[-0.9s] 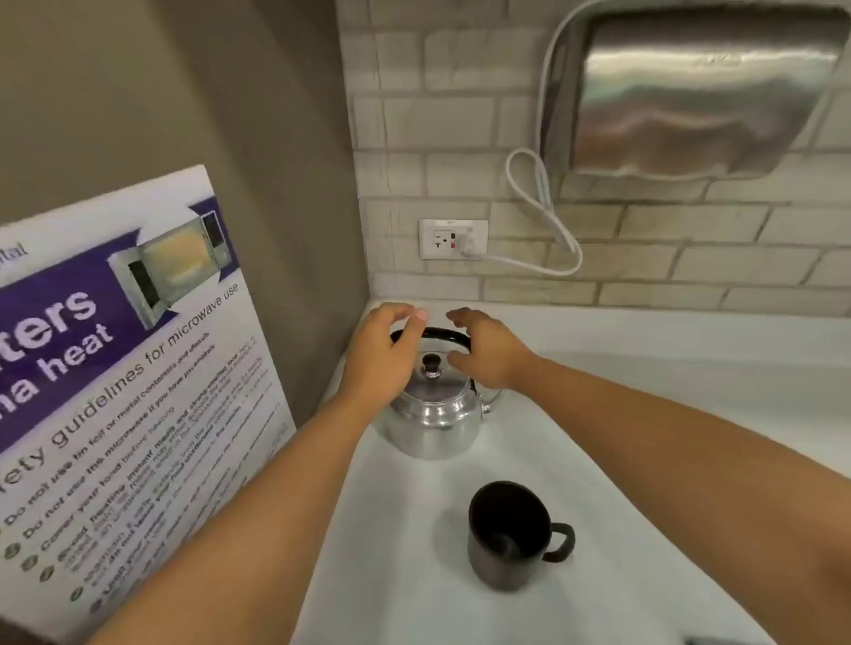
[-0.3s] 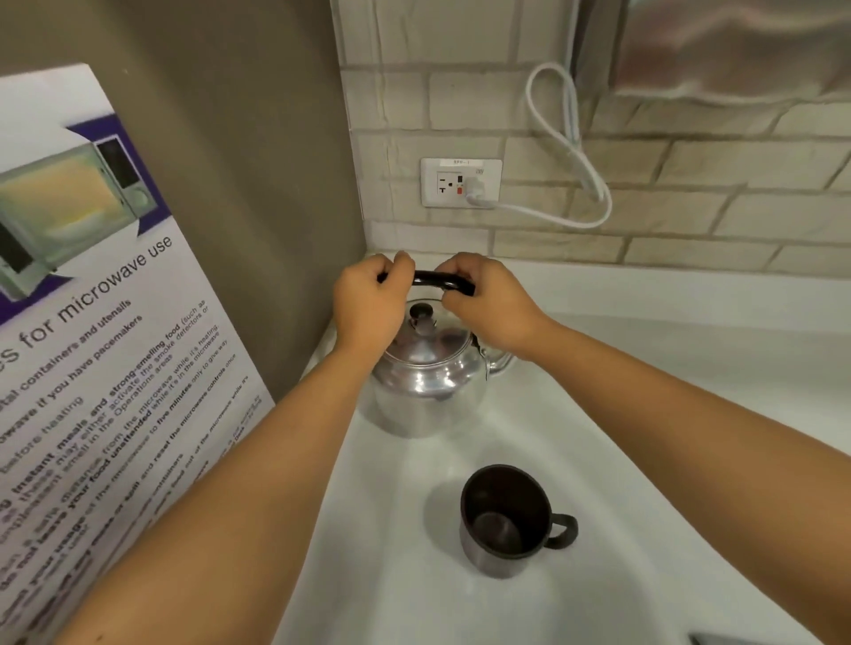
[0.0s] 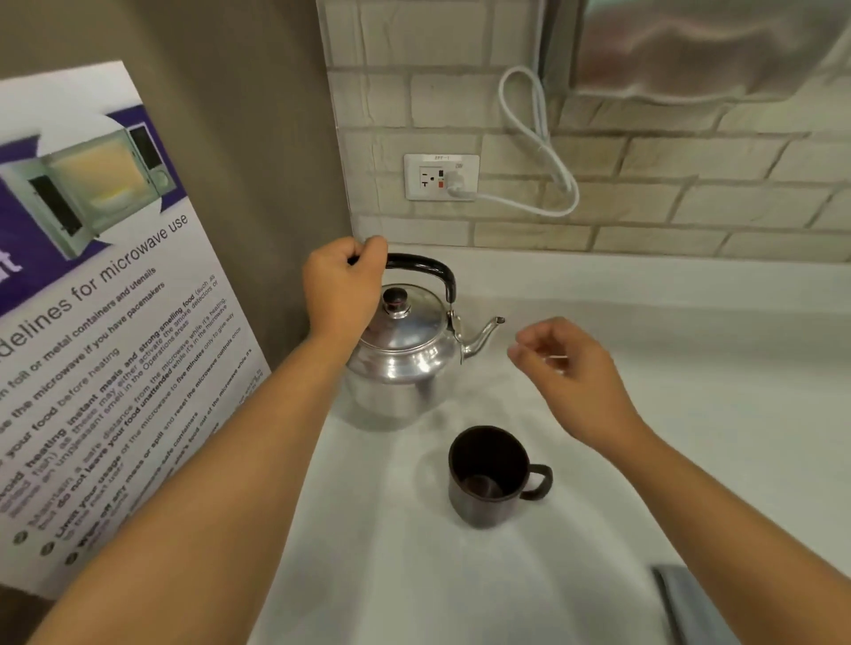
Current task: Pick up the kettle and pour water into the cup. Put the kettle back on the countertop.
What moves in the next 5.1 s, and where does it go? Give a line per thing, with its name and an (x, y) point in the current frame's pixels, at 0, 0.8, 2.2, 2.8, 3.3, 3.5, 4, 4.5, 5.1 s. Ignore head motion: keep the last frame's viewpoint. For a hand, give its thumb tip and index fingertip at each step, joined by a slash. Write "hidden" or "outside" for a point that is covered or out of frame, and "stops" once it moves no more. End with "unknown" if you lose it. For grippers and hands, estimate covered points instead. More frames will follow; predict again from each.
silver kettle with black handle: (399, 351) (364, 469) (390, 464) (381, 460) (388, 462) (386, 464) (384, 477) (387, 402) (406, 360)
dark brown mug: (488, 475) (515, 499) (527, 505) stops
left hand: (375, 247)/(360, 279) (372, 298)/(355, 339) (455, 311)/(435, 347) (462, 301)/(436, 333) (454, 307)/(431, 339) (436, 307)/(414, 343) (405, 304)/(384, 345) (365, 257)/(360, 295) (392, 275)/(382, 299)
right hand: (511, 347)/(516, 344) (552, 466)/(573, 509) (572, 465)/(581, 511) (570, 466)/(585, 512) (570, 466)/(585, 513) (569, 466)/(584, 513) (569, 465)/(584, 512) (557, 342)/(562, 377) (431, 299)/(436, 294)

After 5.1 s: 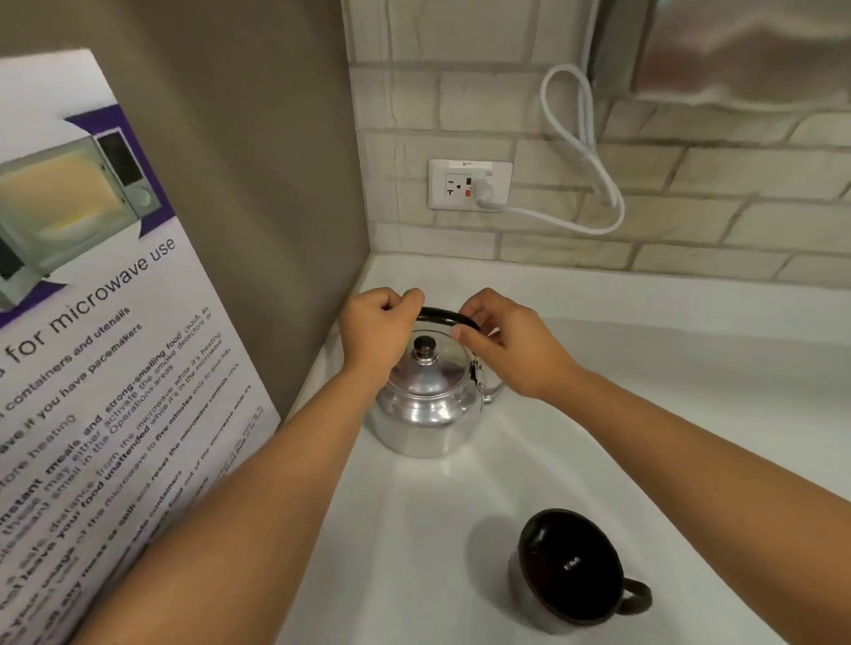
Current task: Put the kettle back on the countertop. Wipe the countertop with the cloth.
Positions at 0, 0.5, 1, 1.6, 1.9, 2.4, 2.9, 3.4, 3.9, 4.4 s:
gray folded cloth: outside outside outside outside outside (702, 534) outside (432, 570) outside outside
left hand: (412, 297)/(400, 324) (396, 292)/(411, 290) (403, 309)/(407, 315) (436, 440)/(437, 417) (435, 626)/(410, 552) (437, 622)/(413, 554) (403, 621)/(402, 568) (342, 639)/(357, 581) (438, 614)/(426, 546) (451, 627)/(434, 555)
right hand: (456, 328)/(461, 321) (461, 303)/(460, 293) (458, 319)/(455, 326) (624, 452)/(612, 431) outside (663, 526)/(660, 477) outside (383, 572)/(396, 509) outside outside

